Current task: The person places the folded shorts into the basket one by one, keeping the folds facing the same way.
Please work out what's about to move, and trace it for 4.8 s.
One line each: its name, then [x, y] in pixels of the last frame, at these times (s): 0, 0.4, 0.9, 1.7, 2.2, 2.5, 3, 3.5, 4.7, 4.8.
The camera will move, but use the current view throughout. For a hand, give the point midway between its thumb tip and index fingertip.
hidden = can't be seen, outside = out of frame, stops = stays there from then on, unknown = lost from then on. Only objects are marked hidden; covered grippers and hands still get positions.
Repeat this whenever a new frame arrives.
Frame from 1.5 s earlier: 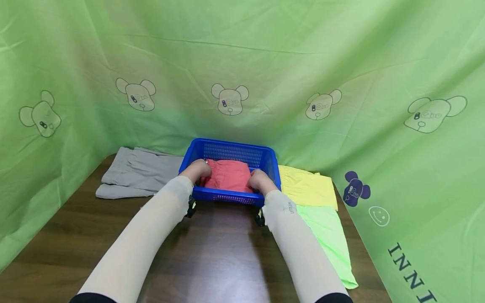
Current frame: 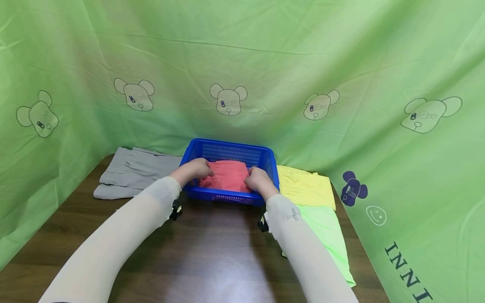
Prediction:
left hand: [216, 174] [216, 167] [222, 166] [235, 183] [243, 201] [249, 212] [268, 227] [285, 235] [306, 238] [307, 238]
right hand: [252, 178] [251, 176] [252, 174] [249, 179] [257, 187] [266, 194] [284, 202] [306, 208] [341, 217] [343, 218]

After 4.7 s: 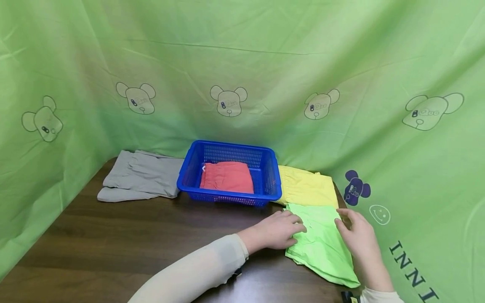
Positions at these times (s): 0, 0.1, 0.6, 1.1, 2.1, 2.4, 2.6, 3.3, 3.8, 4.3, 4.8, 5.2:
neon green folded shorts: [320, 242] [320, 242] [320, 242] [315, 241] [308, 244] [304, 245] [300, 246] [290, 246] [282, 246] [272, 245] [267, 246] [260, 245]
left hand: [308, 238] [309, 238] [308, 242] [306, 245] [300, 249] [297, 250] [294, 250] [284, 249] [275, 249] [266, 248] [258, 247] [250, 245]
right hand: [344, 216] [345, 218] [340, 232] [335, 243] [330, 247] [327, 248] [324, 248] [314, 248] [307, 247] [298, 246] [290, 245] [283, 245]

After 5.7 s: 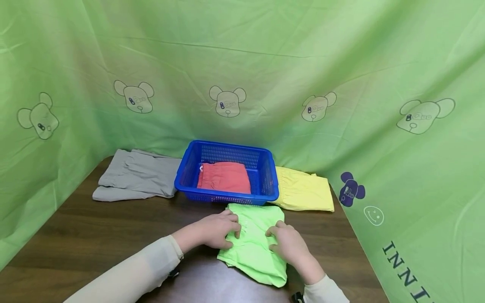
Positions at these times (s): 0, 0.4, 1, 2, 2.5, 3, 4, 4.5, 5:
neon green folded shorts: [253, 242] [247, 241] [238, 241] [228, 239] stops
left hand: [238, 245] [232, 245] [222, 245] [211, 243] [207, 240] [207, 241] [214, 236] [214, 223] [208, 223]
right hand: [273, 245] [267, 244] [259, 242] [249, 241] [247, 239] [248, 240] [248, 239] [248, 236] [253, 232]

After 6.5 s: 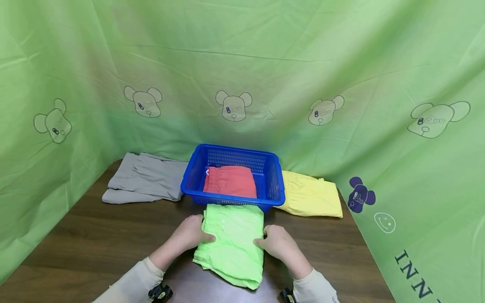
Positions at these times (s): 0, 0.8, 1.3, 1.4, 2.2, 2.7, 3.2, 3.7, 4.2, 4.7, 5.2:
right hand: [264, 245] [264, 243] [263, 244] [263, 243] [263, 242] [265, 243] [264, 243] [261, 239] [257, 236] [254, 233] [253, 234]

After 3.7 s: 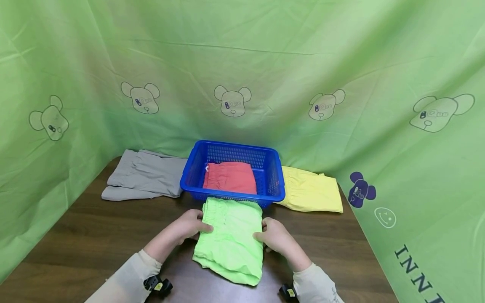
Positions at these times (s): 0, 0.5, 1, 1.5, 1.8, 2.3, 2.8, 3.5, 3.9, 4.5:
neon green folded shorts: [230, 240] [229, 240] [229, 239] [228, 239] [228, 239] [228, 237] [227, 238] [226, 239] [229, 232] [231, 220]
left hand: [213, 225] [216, 227] [219, 225] [219, 224] [219, 223] [218, 221] [216, 224] [216, 220] [216, 214] [217, 205]
right hand: [261, 236] [257, 232] [254, 230] [253, 231] [254, 229] [254, 226] [255, 225] [256, 223] [258, 216] [261, 207]

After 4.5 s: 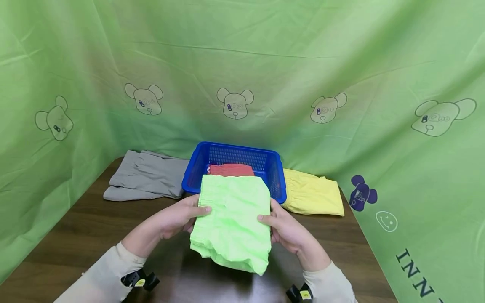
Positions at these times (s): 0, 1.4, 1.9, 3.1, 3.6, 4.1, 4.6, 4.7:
neon green folded shorts: [233, 221] [235, 181] [236, 172] [235, 162] [235, 162] [234, 163] stops
left hand: [219, 206] [222, 169] [223, 163] [223, 155] [224, 155] [222, 157] stops
right hand: [263, 209] [264, 171] [264, 164] [262, 156] [262, 155] [260, 157] stops

